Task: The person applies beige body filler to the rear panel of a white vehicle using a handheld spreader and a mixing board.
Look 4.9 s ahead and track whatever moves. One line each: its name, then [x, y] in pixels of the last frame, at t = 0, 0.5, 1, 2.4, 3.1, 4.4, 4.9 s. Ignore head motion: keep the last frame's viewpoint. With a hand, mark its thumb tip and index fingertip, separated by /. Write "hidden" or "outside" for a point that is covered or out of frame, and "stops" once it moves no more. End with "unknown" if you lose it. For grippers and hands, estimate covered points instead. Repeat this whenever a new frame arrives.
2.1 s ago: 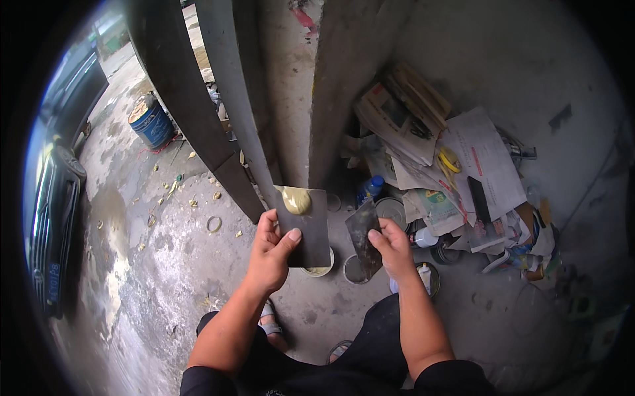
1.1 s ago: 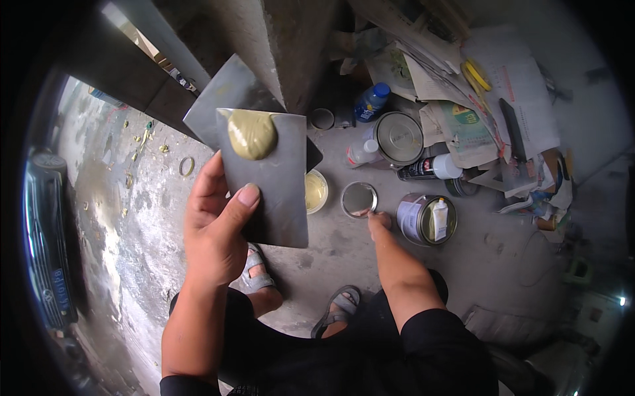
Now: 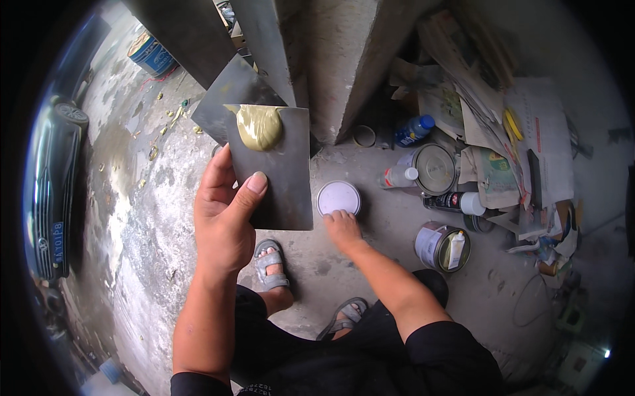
large metal mixing board with beige filler: [272, 167] [285, 164] [309, 171] hidden hidden hidden hidden
small gray metal spreader: [236, 95] [252, 90] [287, 97] hidden hidden hidden hidden
round can lid, white top and metallic underside: [338, 200] [340, 201] [342, 200] [341, 263] stops
left hand: [261, 180]/[245, 137] [274, 177]/[259, 136] [297, 186]/[288, 139] unknown
right hand: [329, 224]/[328, 221] [331, 223]/[330, 206] [335, 214]/[337, 195] unknown

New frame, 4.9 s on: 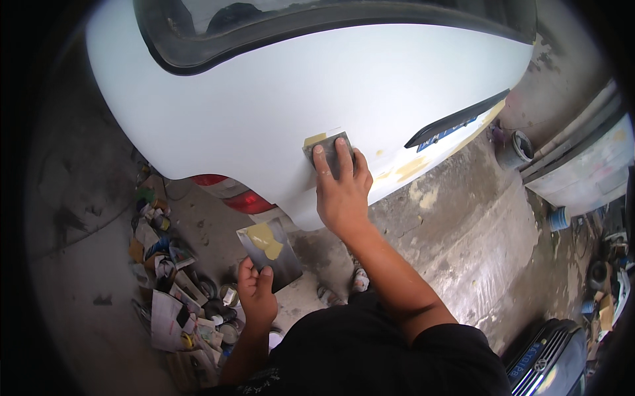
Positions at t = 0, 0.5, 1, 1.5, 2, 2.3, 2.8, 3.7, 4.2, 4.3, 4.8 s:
large metal mixing board with beige filler: [270, 254] [269, 251] [272, 250] [252, 228] [243, 239] [240, 238] [248, 233] [275, 209] [285, 241] [285, 245] [291, 243]
small gray metal spreader: [329, 155] [330, 158] [326, 164] [318, 194] [304, 172] [318, 167] [310, 180] [338, 214] [375, 160] stops
left hand: [268, 270]/[260, 251] [265, 266]/[258, 247] [267, 264]/[259, 244] [245, 245]/[234, 220] [238, 254]/[230, 233] [232, 252]/[224, 234] [240, 248]/[231, 227] [276, 228]/[263, 212] [284, 260]/[272, 238] [284, 260]/[272, 240] [288, 260]/[279, 238]
right hand: [327, 182]/[317, 152] [330, 182]/[319, 153] [329, 188]/[317, 159] [322, 225]/[318, 189] [288, 195]/[300, 160] [306, 194]/[317, 157] [309, 208]/[310, 173] [342, 242]/[335, 220] [362, 178]/[373, 156] [357, 182]/[367, 160] [360, 180]/[372, 158]

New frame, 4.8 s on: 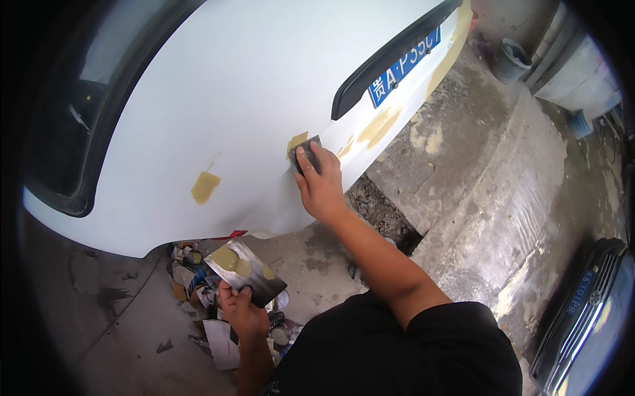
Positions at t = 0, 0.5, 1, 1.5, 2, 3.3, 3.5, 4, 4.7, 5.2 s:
large metal mixing board with beige filler: [246, 271] [249, 269] [240, 252] [241, 262] [244, 265] [340, 229] [349, 224] [299, 206] [301, 199] [301, 199]
small gray metal spreader: [307, 154] [302, 162] [299, 207] [288, 167] [290, 171] [414, 179] [410, 166] [361, 152] [339, 155] [338, 157]
left hand: [247, 288]/[233, 271] [250, 287]/[236, 267] [239, 269]/[226, 249] [243, 279]/[228, 261] [244, 280]/[230, 261] [343, 244]/[328, 233] [349, 235]/[340, 225] [303, 215]/[290, 208] [304, 210]/[292, 200] [304, 210]/[291, 199]
right hand: [300, 177]/[300, 150] [298, 184]/[295, 158] [306, 225]/[302, 198] [275, 188]/[286, 160] [278, 188]/[291, 160] [420, 193]/[410, 176] [416, 179]/[407, 162] [369, 168]/[358, 153] [343, 168]/[335, 155] [342, 172]/[333, 159]

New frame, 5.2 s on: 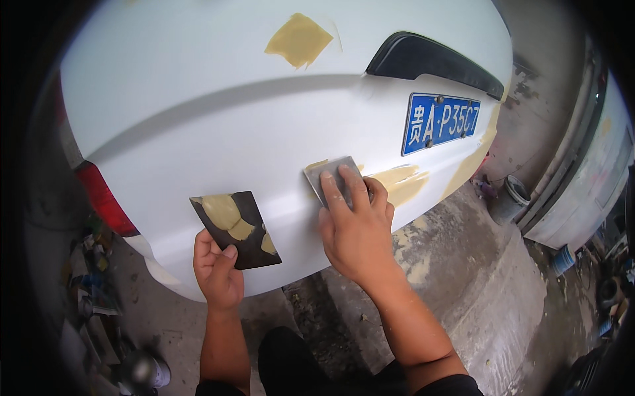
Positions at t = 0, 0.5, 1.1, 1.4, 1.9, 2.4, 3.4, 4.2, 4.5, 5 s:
large metal mixing board with beige filler: [236, 230] [235, 232] [236, 230] [238, 228] [284, 245] [269, 233] [240, 226] [246, 229] stops
small gray metal spreader: [334, 182] [327, 196] [323, 202] [325, 208] [353, 248] [353, 240] [346, 184] stops
left hand: [229, 251]/[220, 219] [229, 253]/[221, 225] [228, 251]/[222, 221] [229, 250]/[223, 217] [278, 268]/[269, 234] [269, 269]/[258, 234] [235, 252]/[226, 221] [241, 253]/[230, 220] [240, 253]/[232, 222] unknown
right hand: [329, 215]/[327, 179] [322, 224]/[321, 192] [334, 229]/[330, 202] [337, 234]/[330, 206] [348, 286]/[346, 253] [354, 273]/[351, 242] [342, 212]/[339, 182] [346, 215]/[345, 183] [350, 217]/[350, 185] [345, 216]/[346, 185]

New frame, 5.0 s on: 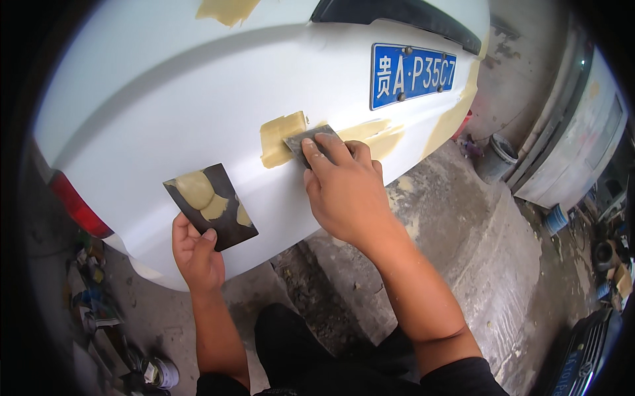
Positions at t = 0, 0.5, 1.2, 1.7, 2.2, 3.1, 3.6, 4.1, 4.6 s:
large metal mixing board with beige filler: [212, 207] [213, 207] [212, 204] [236, 204] [199, 201] stops
small gray metal spreader: [313, 147] [310, 150] [305, 154] [301, 227] [299, 146] [324, 133] [323, 158] [316, 156] [313, 164]
right hand: [311, 177]/[309, 144] [309, 178]/[308, 147] [328, 176]/[320, 163] [316, 269]/[296, 234] [299, 175]/[299, 140] [327, 160]/[330, 129] [340, 178]/[335, 154] [324, 189]/[318, 158] [319, 193]/[314, 163]

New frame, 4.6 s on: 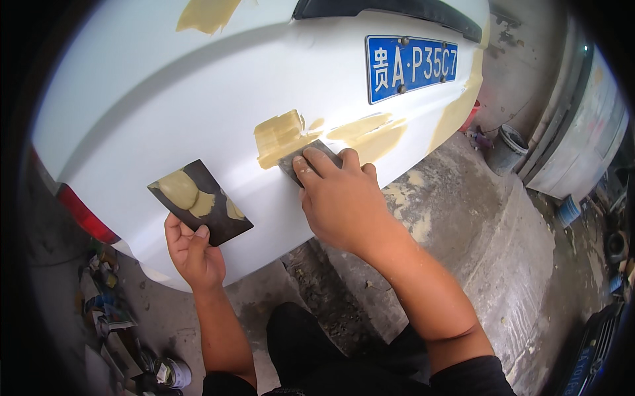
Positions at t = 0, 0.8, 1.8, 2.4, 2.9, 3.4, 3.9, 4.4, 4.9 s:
large metal mixing board with beige filler: [200, 203] [245, 192] [208, 182] [205, 181] [205, 182] [211, 178] [216, 181] [222, 184] [200, 187]
small gray metal spreader: [309, 163] [316, 207] [327, 123] [321, 139] [321, 141] [322, 148] [312, 146] [320, 149] [332, 129]
left hand: [201, 230]/[185, 200] [248, 227]/[224, 188] [208, 210]/[186, 180] [207, 210]/[186, 181] [208, 210]/[187, 183] [211, 205]/[192, 178] unknown
right hand: [315, 192]/[310, 162] [326, 237]/[314, 208] [333, 156]/[328, 124] [324, 166]/[322, 135] [330, 168]/[322, 141] [347, 160]/[341, 150] [316, 174]/[313, 145] [348, 168]/[340, 158] [329, 162]/[330, 126]

